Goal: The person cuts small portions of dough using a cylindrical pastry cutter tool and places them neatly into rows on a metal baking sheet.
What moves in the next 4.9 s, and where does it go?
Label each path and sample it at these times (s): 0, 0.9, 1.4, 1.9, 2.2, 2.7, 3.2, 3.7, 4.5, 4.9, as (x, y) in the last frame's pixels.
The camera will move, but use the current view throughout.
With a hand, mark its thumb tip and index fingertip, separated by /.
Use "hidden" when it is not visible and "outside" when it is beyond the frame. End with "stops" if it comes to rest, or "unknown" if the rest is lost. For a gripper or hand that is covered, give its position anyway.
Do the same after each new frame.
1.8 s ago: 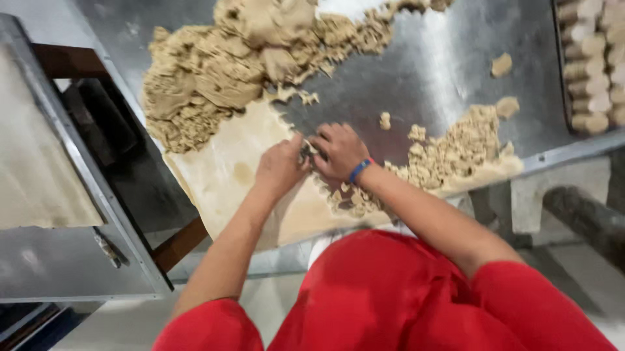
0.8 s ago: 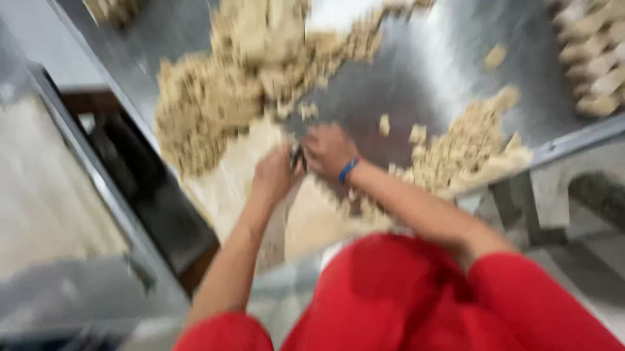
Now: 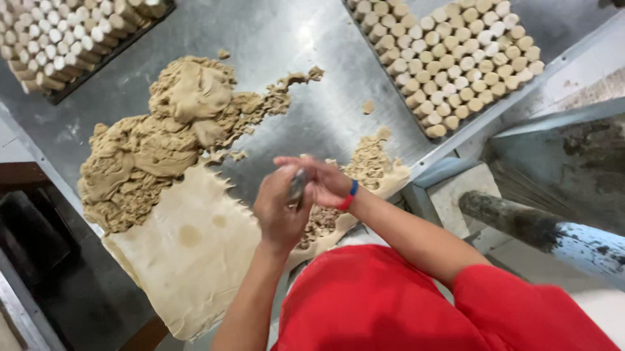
cylindrical metal pastry cutter: (298, 186) (282, 197) (285, 195) (246, 238) (211, 198) (226, 188) (211, 181) (219, 189) (203, 173) (224, 182)
cylindrical stack of dough rounds: (295, 138) outside outside hidden hidden hidden hidden hidden hidden hidden
left hand: (305, 186)/(284, 166) (290, 196)/(268, 186) (293, 194)/(270, 183) (258, 231)/(235, 235) (220, 205)/(202, 201) (231, 199)/(225, 187) (214, 189)/(200, 182) (224, 196)/(214, 183) (211, 181)/(201, 173) (227, 184)/(217, 168)
right hand: (307, 162)/(282, 164) outside outside (326, 10)/(323, 11) (266, 184)/(255, 176) (238, 184)/(237, 178) (231, 184)/(222, 169) (227, 175)/(224, 169) (217, 174)/(212, 159) (257, 177)/(245, 167)

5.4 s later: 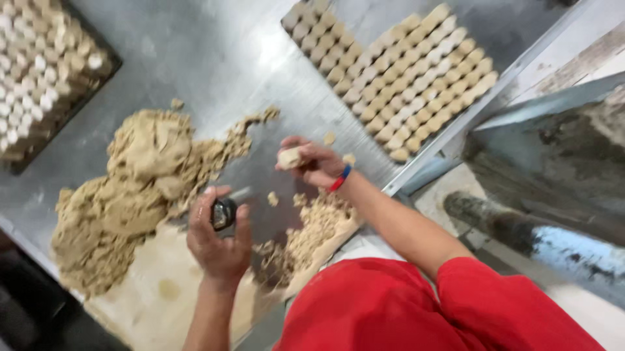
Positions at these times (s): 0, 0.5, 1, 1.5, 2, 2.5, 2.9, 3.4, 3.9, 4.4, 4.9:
cylindrical metal pastry cutter: (229, 208) (282, 239) (275, 232) (288, 257) (229, 308) (255, 289) (268, 282) (250, 282) (257, 271) (238, 269) (244, 237)
cylindrical stack of dough rounds: (291, 157) (359, 41) (378, 25) hidden hidden hidden hidden hidden hidden hidden hidden
left hand: (244, 210)/(215, 195) (286, 238)/(263, 224) (279, 230)/(254, 219) (297, 254)/(278, 255) (238, 307)/(219, 312) (259, 291)/(247, 287) (265, 286)/(258, 278) (249, 287)/(237, 285) (261, 278)/(262, 267) (249, 272)/(227, 257) (233, 241)/(207, 227)
right hand: (301, 147)/(285, 141) (359, 45)/(347, 28) (375, 28)/(368, 25) (363, 29)/(358, 16) (256, 261)/(249, 251) (266, 272)/(262, 266) (277, 273)/(274, 268) (261, 271)/(252, 261) (272, 266)/(261, 258) (263, 235)/(249, 225) (293, 168)/(278, 165)

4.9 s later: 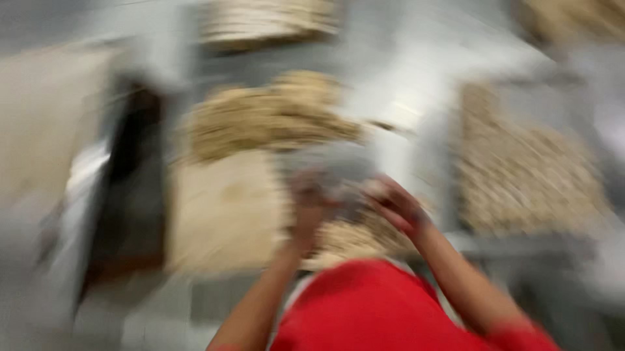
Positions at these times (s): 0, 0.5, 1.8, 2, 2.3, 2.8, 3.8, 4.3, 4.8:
cylindrical metal pastry cutter: (334, 198) (325, 220) (272, 230) (283, 231) (291, 227) (274, 220) (277, 208) (286, 219) (358, 216)
cylindrical stack of dough rounds: (372, 189) (585, 138) hidden hidden hidden hidden hidden hidden hidden
left hand: (326, 194)/(316, 171) (326, 216)/(315, 202) (276, 238)/(265, 230) (283, 235)/(278, 224) (290, 234)/(288, 219) (275, 231)/(268, 220) (281, 215)/(272, 205) (288, 224)/(290, 214) (358, 224)/(354, 206)
right hand: (389, 185)/(377, 176) (571, 137)/(582, 123) (303, 229)/(304, 214) (292, 235)/(295, 222) (294, 234)/(298, 227) (304, 225)/(302, 216) (299, 221)/(298, 209) (305, 244)/(303, 227) (368, 200)/(341, 191)

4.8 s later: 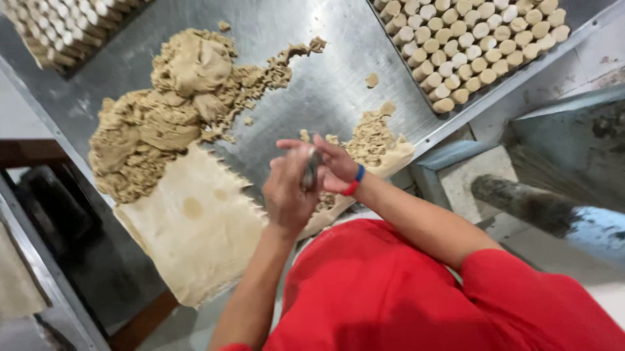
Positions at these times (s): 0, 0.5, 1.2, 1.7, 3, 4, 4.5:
cylindrical metal pastry cutter: (311, 169) (311, 161) (322, 164) (311, 196) (230, 193) (216, 180) (222, 177)
left hand: (317, 175)/(298, 161) (316, 161)/(291, 143) (327, 162)/(300, 149) (318, 195)/(296, 193) (236, 202)/(226, 192) (221, 190)/(205, 182) (227, 183)/(215, 176)
right hand: (319, 139)/(287, 146) outside outside unknown

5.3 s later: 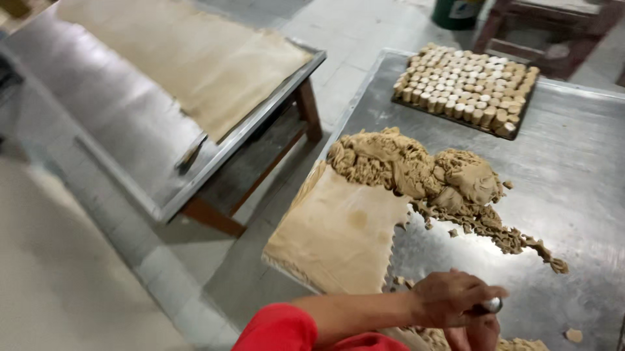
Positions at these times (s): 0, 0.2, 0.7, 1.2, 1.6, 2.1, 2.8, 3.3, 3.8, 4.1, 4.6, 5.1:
cylindrical metal pastry cutter: (485, 305) (505, 286) (420, 317) (454, 320) (447, 318) (452, 314) (381, 262) (382, 216) (398, 225) (396, 228) (396, 219) (393, 201)
cylindrical stack of dough rounds: hidden (497, 303) outside outside outside hidden hidden hidden hidden hidden hidden hidden
left hand: (491, 318)/(499, 292) (505, 291)/(500, 278) (430, 333)/(424, 306) (463, 334)/(456, 302) (458, 335)/(449, 302) (467, 330)/(452, 303) (387, 271)/(377, 256) (382, 223)/(376, 210) (392, 229)/(393, 217) (391, 234)/(397, 224) (392, 221)/(394, 210) (391, 211)/(390, 198)
right hand: (488, 296)/(470, 277) (521, 302)/(501, 280) outside outside outside outside (409, 283)/(414, 281) (409, 245)/(413, 237) (398, 234)/(404, 228) (407, 233)/(411, 220) (398, 235)/(401, 225) (405, 234)/(409, 221)

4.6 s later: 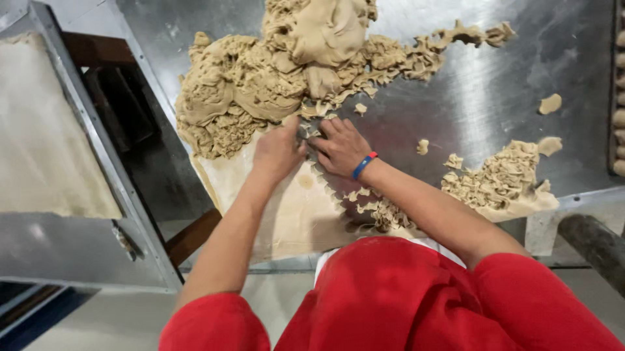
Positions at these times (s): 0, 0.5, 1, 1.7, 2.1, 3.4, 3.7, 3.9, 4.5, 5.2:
cylindrical metal pastry cutter: (303, 139) (276, 137) (285, 128) (363, 219) (352, 212) (382, 204) (379, 198) (373, 203) (355, 218) (332, 236)
cylindrical stack of dough rounds: hidden hidden hidden hidden (448, 134) outside hidden hidden hidden hidden
left hand: (301, 146)/(292, 133) (285, 149)/(269, 138) (292, 132)/(280, 120) (375, 216)/(358, 197) (365, 215)/(335, 194) (389, 206)/(364, 185) (386, 204)/(362, 192) (377, 217)/(358, 203) (370, 227)/(356, 211) (338, 245)/(322, 237)
right hand: (318, 154)/(312, 141) (324, 146)/(315, 130) (308, 154)/(300, 137) (386, 183)/(356, 171) (478, 125)/(456, 113) outside outside unknown

